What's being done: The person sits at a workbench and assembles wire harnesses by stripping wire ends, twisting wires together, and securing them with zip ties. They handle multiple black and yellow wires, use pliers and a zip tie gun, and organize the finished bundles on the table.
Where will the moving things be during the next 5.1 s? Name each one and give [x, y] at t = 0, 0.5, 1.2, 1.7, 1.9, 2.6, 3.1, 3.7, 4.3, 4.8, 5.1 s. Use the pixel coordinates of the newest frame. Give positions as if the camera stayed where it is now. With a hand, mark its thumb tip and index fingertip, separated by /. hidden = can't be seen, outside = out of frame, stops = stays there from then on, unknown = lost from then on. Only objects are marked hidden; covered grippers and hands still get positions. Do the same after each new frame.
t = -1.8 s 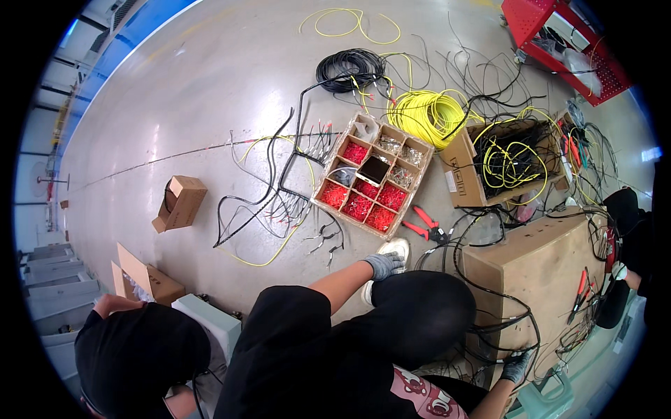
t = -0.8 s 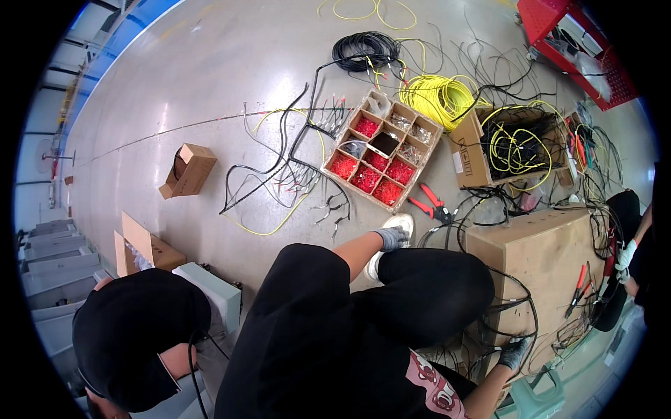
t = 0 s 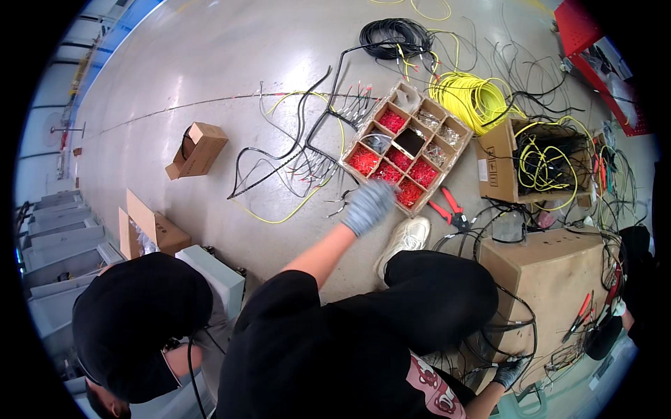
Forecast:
black branched wire harness: [506, 348] [507, 353] [511, 351] [503, 340] [507, 345] [506, 368] [518, 370] [517, 349] [521, 358] [520, 367] [524, 362]
black zip tie: hidden hidden hidden hidden hidden [517, 315] [556, 320] [530, 344] [535, 355] [534, 363] [536, 361]
left hand: [389, 196]/[389, 188] [350, 133]/[351, 125] [323, 190]/[317, 181] [351, 160]/[351, 141] [488, 220]/[504, 196] [506, 316]/[509, 312] [569, 313]/[573, 311] [530, 338]/[533, 336] [533, 352]/[537, 344] [528, 368]/[528, 362] [532, 365]/[533, 358]
right hand: [524, 356]/[524, 351] [525, 360]/[523, 358] [523, 360]/[524, 354] [522, 353]/[520, 349] [523, 359]/[522, 354] [521, 375]/[520, 369] [533, 372]/[533, 365] [530, 354]/[529, 349] [533, 363]/[535, 357] stops

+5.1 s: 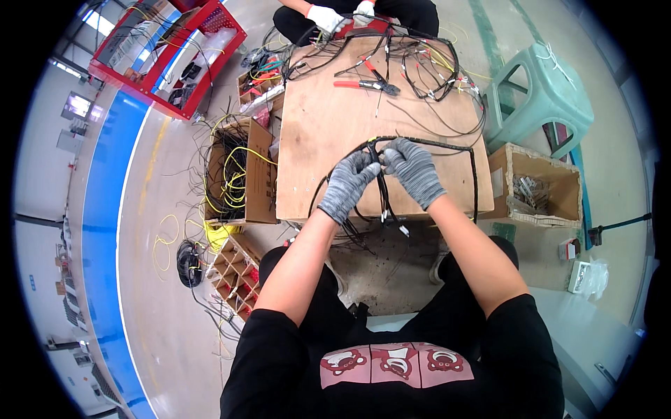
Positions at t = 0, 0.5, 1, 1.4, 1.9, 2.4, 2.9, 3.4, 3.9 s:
black zip tie: [379, 156] [381, 157] [377, 160] [378, 155] [377, 151] [380, 152] [385, 154] [382, 142] [377, 139]
left hand: [379, 164]/[379, 160] [375, 159]/[377, 158] [370, 164]/[375, 160] [370, 163]/[376, 148] [374, 163]/[377, 144] [378, 160]/[379, 148] [383, 160]/[382, 154] [381, 146]/[380, 146] [374, 138]/[375, 141]
right hand: [388, 151]/[385, 150] [385, 169]/[385, 163] [381, 176]/[381, 162] [384, 168]/[384, 163] [381, 163]/[375, 156] [383, 166]/[374, 154] [386, 169]/[387, 161] [401, 171]/[401, 176] [397, 209]/[400, 208]

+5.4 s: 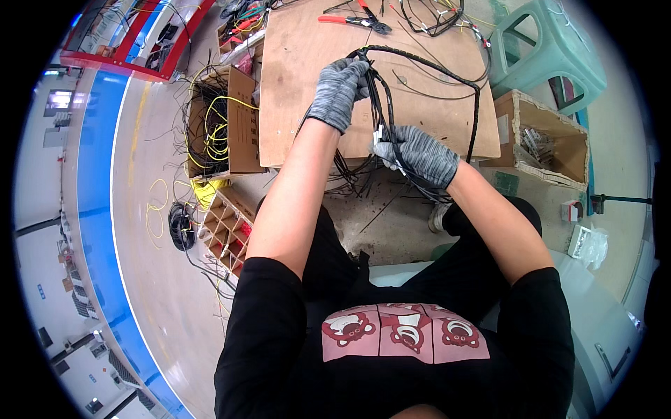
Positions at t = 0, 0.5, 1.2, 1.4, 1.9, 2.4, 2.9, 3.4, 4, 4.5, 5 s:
black branched wire harness: [380, 100] [386, 104] [389, 115] [403, 152] [348, 87] [334, 90] [348, 99] [344, 105] [344, 111] [331, 107] [332, 107]
gray metal cabinet door: [587, 309] hidden hidden hidden [592, 315] [566, 285] stops
left hand: [365, 63]/[366, 65] [375, 61]/[383, 68] [385, 66]/[394, 72] [415, 66]/[420, 67] [323, 33]/[331, 31] [322, 37]/[328, 36] [338, 45]/[347, 48] [337, 46]/[349, 49] [336, 65]/[344, 67] [325, 52]/[333, 52] [325, 53]/[332, 53]
right hand: [374, 149]/[374, 152] [390, 149]/[383, 153] [410, 164]/[404, 159] [505, 179]/[500, 167] [519, 234]/[515, 231] [438, 274]/[442, 264] [398, 300]/[399, 295] [352, 317]/[352, 312] [358, 295]/[356, 292] [441, 271]/[451, 271] [418, 242]/[418, 240]

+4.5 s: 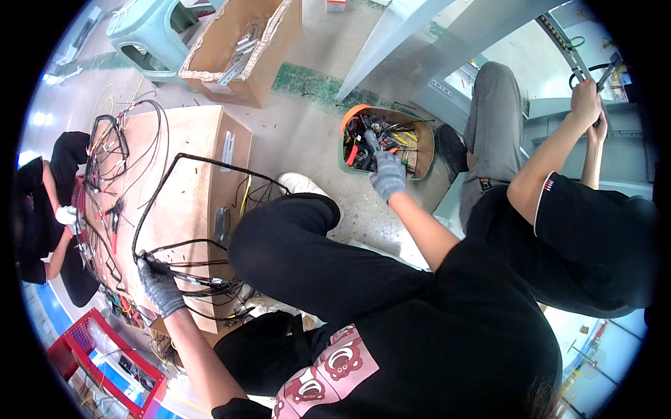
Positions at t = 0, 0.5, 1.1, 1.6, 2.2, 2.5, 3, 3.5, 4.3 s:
black branched wire harness: [187, 260] [186, 260] [186, 259] [190, 257] [191, 243] [194, 238] [184, 250] stops
yellow-handled cutting pliers: hidden hidden hidden hidden [370, 151] [407, 94] [217, 314] [260, 302] [267, 288]
left hand: [141, 259]/[142, 250] [140, 261]/[141, 253] [144, 263]/[146, 253] [147, 259]/[150, 250] [158, 243]/[161, 237] [160, 236]/[163, 228] [154, 248]/[158, 239] stops
right hand: [376, 168]/[379, 156] [341, 185]/[340, 184] [344, 184]/[346, 183] [330, 173]/[337, 172] [378, 168]/[380, 156] [367, 136]/[372, 83] [220, 346]/[195, 279] [265, 319]/[273, 309] [266, 302]/[286, 294]

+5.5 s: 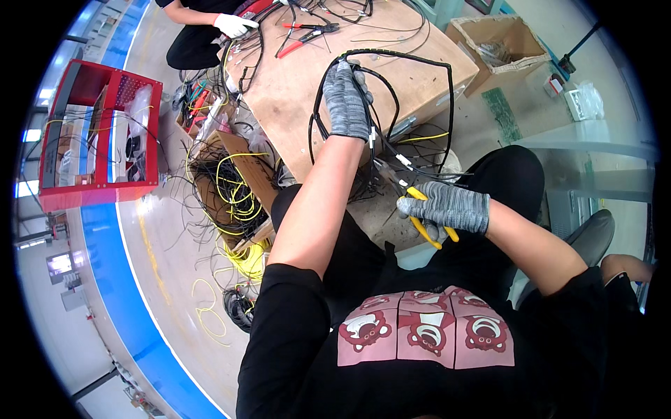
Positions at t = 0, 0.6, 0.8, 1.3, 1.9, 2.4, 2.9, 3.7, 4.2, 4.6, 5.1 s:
black branched wire harness: [374, 105] [374, 107] [370, 108] [372, 107] [362, 105] [364, 108] [368, 109] [372, 111] [372, 113] [359, 108] [349, 111]
yellow-handled cutting pliers: [411, 196] [409, 188] [416, 197] [398, 143] [441, 206] [425, 199] [425, 203] [427, 201] [428, 200] [463, 187] [460, 170]
left hand: [344, 63]/[356, 63] [338, 65]/[350, 66] [331, 64]/[341, 65] [336, 70]/[347, 71] [316, 68]/[328, 68] [321, 69]/[328, 67] [328, 69]/[335, 66] [333, 69]/[343, 67] [332, 71]/[343, 68] [313, 68]/[323, 63] [297, 69]/[307, 67]
right hand: [397, 204]/[421, 224] [394, 191]/[415, 208] [403, 204]/[418, 218] [391, 153]/[395, 136] [431, 219]/[421, 224] [427, 188]/[402, 203] [430, 191]/[401, 204] [433, 181]/[405, 195] [432, 180]/[415, 196] [446, 197]/[443, 197] [434, 176]/[438, 170]

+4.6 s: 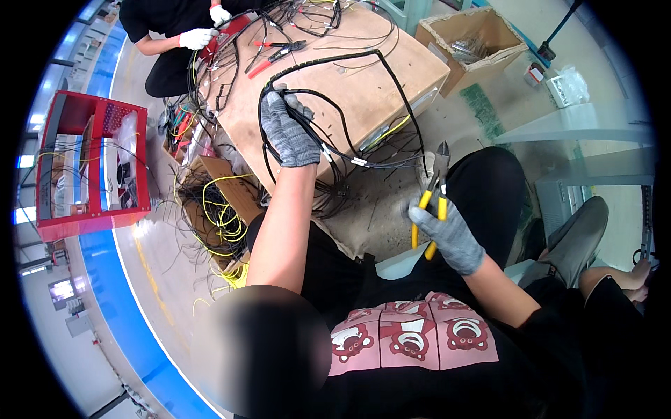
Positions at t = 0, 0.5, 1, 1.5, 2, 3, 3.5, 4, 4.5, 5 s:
black branched wire harness: [323, 128] [313, 132] [310, 140] [301, 139] [367, 137] [334, 149] [328, 125] [328, 113] [320, 117] [320, 115]
yellow-handled cutting pliers: [432, 197] [428, 179] [534, 167] hidden hidden hidden hidden hidden hidden hidden
black zip tie: hidden hidden hidden hidden hidden hidden [319, 100] [320, 85] [313, 89] [313, 93]
left hand: [274, 93]/[283, 87] [259, 97]/[268, 93] [243, 103]/[252, 109] [254, 116]/[264, 115] [316, 102]/[312, 96] [292, 140]/[296, 132] [313, 100]/[318, 95] [319, 96]/[321, 86] [308, 101]/[310, 90] [305, 97]/[308, 88]
right hand: [414, 210]/[412, 209] [402, 189]/[405, 182] [509, 173]/[509, 171] [474, 207]/[487, 196] [309, 177]/[262, 157] [272, 320]/[250, 320] [330, 100]/[323, 98] [333, 79]/[332, 77] [327, 83]/[327, 78] [327, 93]/[331, 89]

